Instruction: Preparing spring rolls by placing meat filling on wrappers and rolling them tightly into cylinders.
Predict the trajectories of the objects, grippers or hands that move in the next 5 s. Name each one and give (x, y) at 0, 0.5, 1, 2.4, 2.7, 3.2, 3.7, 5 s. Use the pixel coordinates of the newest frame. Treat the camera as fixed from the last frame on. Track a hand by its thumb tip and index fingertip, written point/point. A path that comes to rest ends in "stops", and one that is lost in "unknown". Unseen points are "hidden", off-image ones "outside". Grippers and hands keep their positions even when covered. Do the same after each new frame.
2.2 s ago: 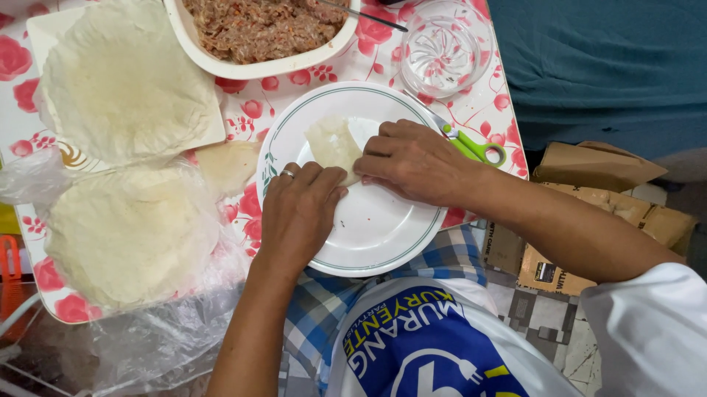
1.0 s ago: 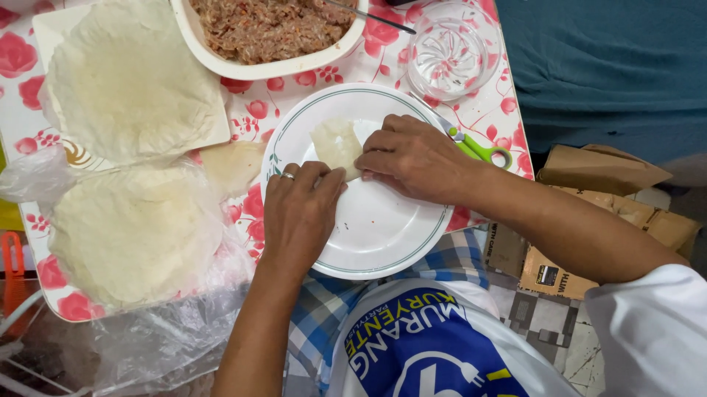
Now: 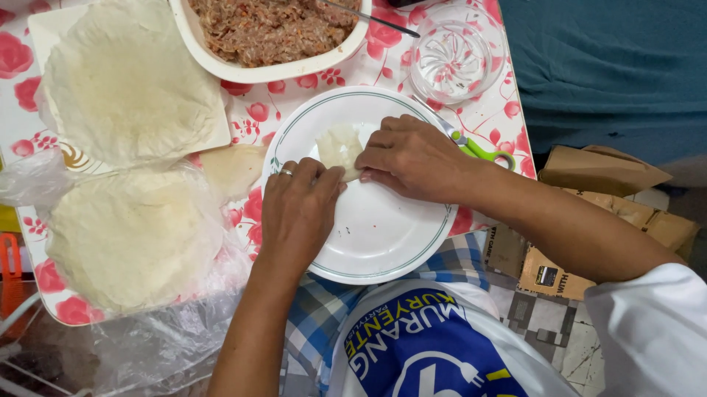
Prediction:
pale spring roll: (342, 157) (345, 162) (343, 164) (339, 151) (339, 149) (337, 143) (336, 137) (356, 224)
left hand: (339, 181)/(341, 172) (342, 188)/(339, 169) (338, 180)/(333, 171) (334, 164)/(332, 154) (330, 160)/(328, 153) (327, 153)/(327, 145) (325, 146)/(327, 136) (343, 239)/(345, 217)
right hand: (361, 175)/(361, 166) (360, 179)/(364, 169) (358, 176)/(362, 166) (351, 158)/(354, 150) (349, 156)/(351, 143) (345, 145)/(350, 137) (342, 140)/(348, 134) (359, 256)/(344, 202)

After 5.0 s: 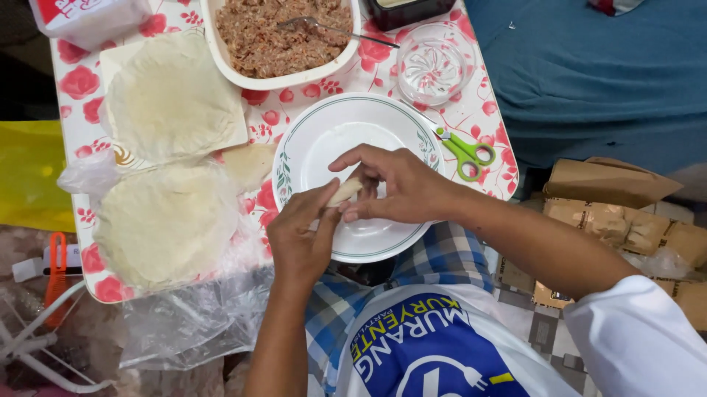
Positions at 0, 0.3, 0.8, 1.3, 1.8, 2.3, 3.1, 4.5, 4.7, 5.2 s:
pale spring roll: (346, 191) (333, 213) (349, 226) (353, 232) (352, 247) (359, 245) (351, 247) (358, 258) (364, 255) (366, 249)
left hand: (337, 206)/(337, 184) (335, 221)/(332, 200) (354, 231)/(346, 202) (357, 242)/(351, 208) (362, 261)/(345, 210) (363, 255)/(360, 228) (358, 249)/(357, 230) (370, 262)/(357, 227) (372, 262)/(368, 238) (373, 256)/(368, 238)
right hand: (349, 217)/(336, 172) (363, 224)/(354, 194) (366, 219)/(362, 212) (363, 233)/(358, 208) (365, 246)/(354, 236) (367, 245)/(359, 234) (372, 243)/(371, 231) (378, 259)/(363, 243) (381, 257)/(368, 246) (379, 250)/(369, 243)

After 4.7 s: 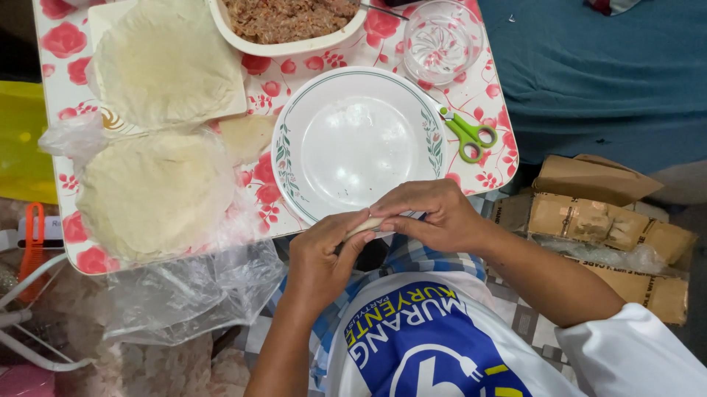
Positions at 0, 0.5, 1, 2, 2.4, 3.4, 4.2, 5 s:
pale spring roll: (366, 225) (368, 219) (373, 216) (367, 218) (368, 229) (350, 213) (353, 213) (332, 210)
left hand: (374, 232)/(370, 208) (375, 227)/(370, 208) (377, 226)/(371, 201) (373, 236)/(352, 197) (387, 243)/(375, 207) (364, 214)/(354, 206) (363, 215)/(357, 209) (344, 207)/(338, 196)
right hand: (383, 227)/(371, 215) (381, 220)/(372, 212) (381, 216)/(373, 205) (384, 219)/(372, 204) (387, 217)/(371, 208) (359, 219)/(351, 211) (362, 217)/(356, 216) (364, 248)/(357, 182)

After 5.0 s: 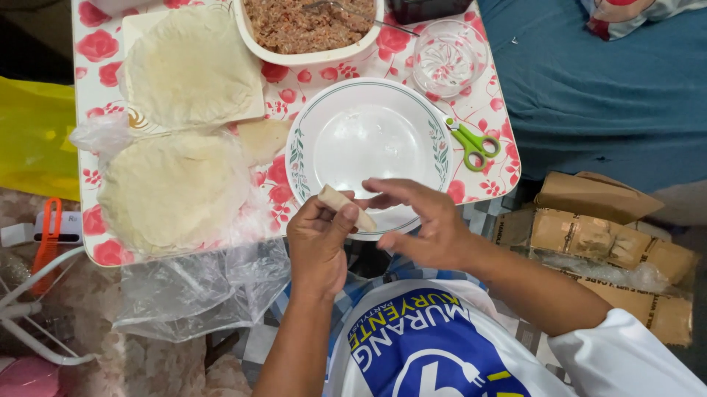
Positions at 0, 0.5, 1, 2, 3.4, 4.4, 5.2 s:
pale spring roll: (346, 207) (349, 205) (366, 209) (378, 217) (380, 216) (373, 219) (382, 220)
left hand: (357, 205)/(352, 195) (357, 202)/(350, 195) (375, 223)/(354, 187) (383, 224)/(377, 207) (384, 223)/(378, 206) (379, 222)/(371, 211) (390, 225)/(383, 210)
right hand: (376, 242)/(372, 180) (368, 222)/(365, 201) (383, 219)/(375, 199) (385, 226)/(381, 204) (394, 225)/(385, 197) (398, 218)/(401, 205) (401, 219)/(393, 206)

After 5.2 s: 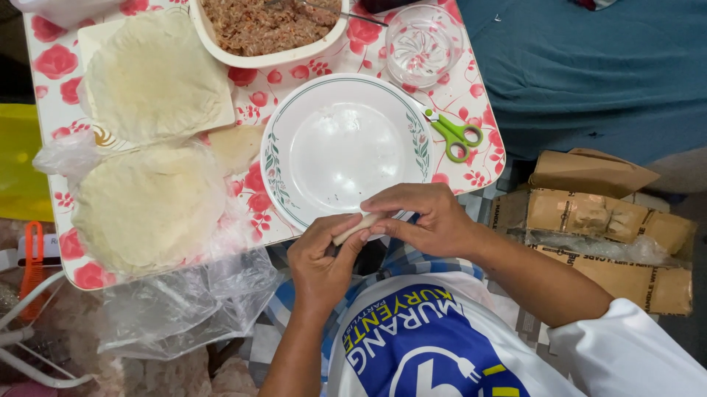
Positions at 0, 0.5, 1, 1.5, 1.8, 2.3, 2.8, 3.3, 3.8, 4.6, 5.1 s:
pale spring roll: (356, 227) (351, 230) (349, 227) (348, 224) (353, 227) (355, 230) (355, 229) (367, 237) (390, 262) (431, 275) (466, 239)
left hand: (366, 231)/(357, 216) (365, 229)/(356, 215) (359, 229)/(352, 215) (357, 230)/(348, 217) (363, 231)/(354, 218) (366, 235)/(357, 220) (365, 233)/(357, 214) (373, 238)/(367, 221) (393, 258)/(388, 241) (438, 276)/(433, 252) (462, 245)/(463, 230)
right hand: (375, 225)/(365, 212) (371, 224)/(360, 214) (371, 223)/(360, 211) (376, 229)/(367, 201) (368, 231)/(362, 209) (370, 236)/(361, 216) (373, 232)/(362, 212) (388, 244)/(376, 215) (411, 270)/(406, 258) (463, 281)/(457, 259) (484, 247)/(478, 222)

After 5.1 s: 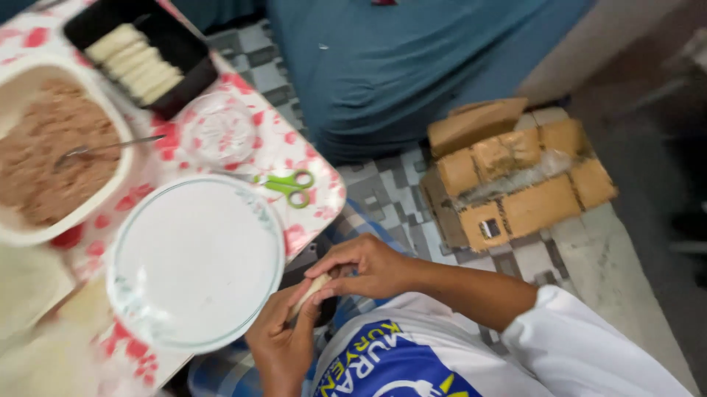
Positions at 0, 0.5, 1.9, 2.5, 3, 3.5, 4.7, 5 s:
pale spring roll: (310, 293) (312, 264) (249, 304) (245, 309) (259, 302) (280, 295) (257, 318) (253, 321)
left hand: (314, 297)/(310, 283) (319, 273)/(305, 249) (252, 312)/(243, 299) (253, 313)/(244, 299) (269, 303)/(264, 290) (280, 291)/(297, 286) (263, 324)/(256, 308) (265, 327)/(251, 308)
right hand: (326, 293)/(310, 274) (338, 249)/(322, 234) (261, 310)/(241, 293) (258, 311)/(238, 292) (272, 303)/(255, 282) (286, 298)/(264, 276) (274, 323)/(256, 303) (269, 320)/(251, 307)

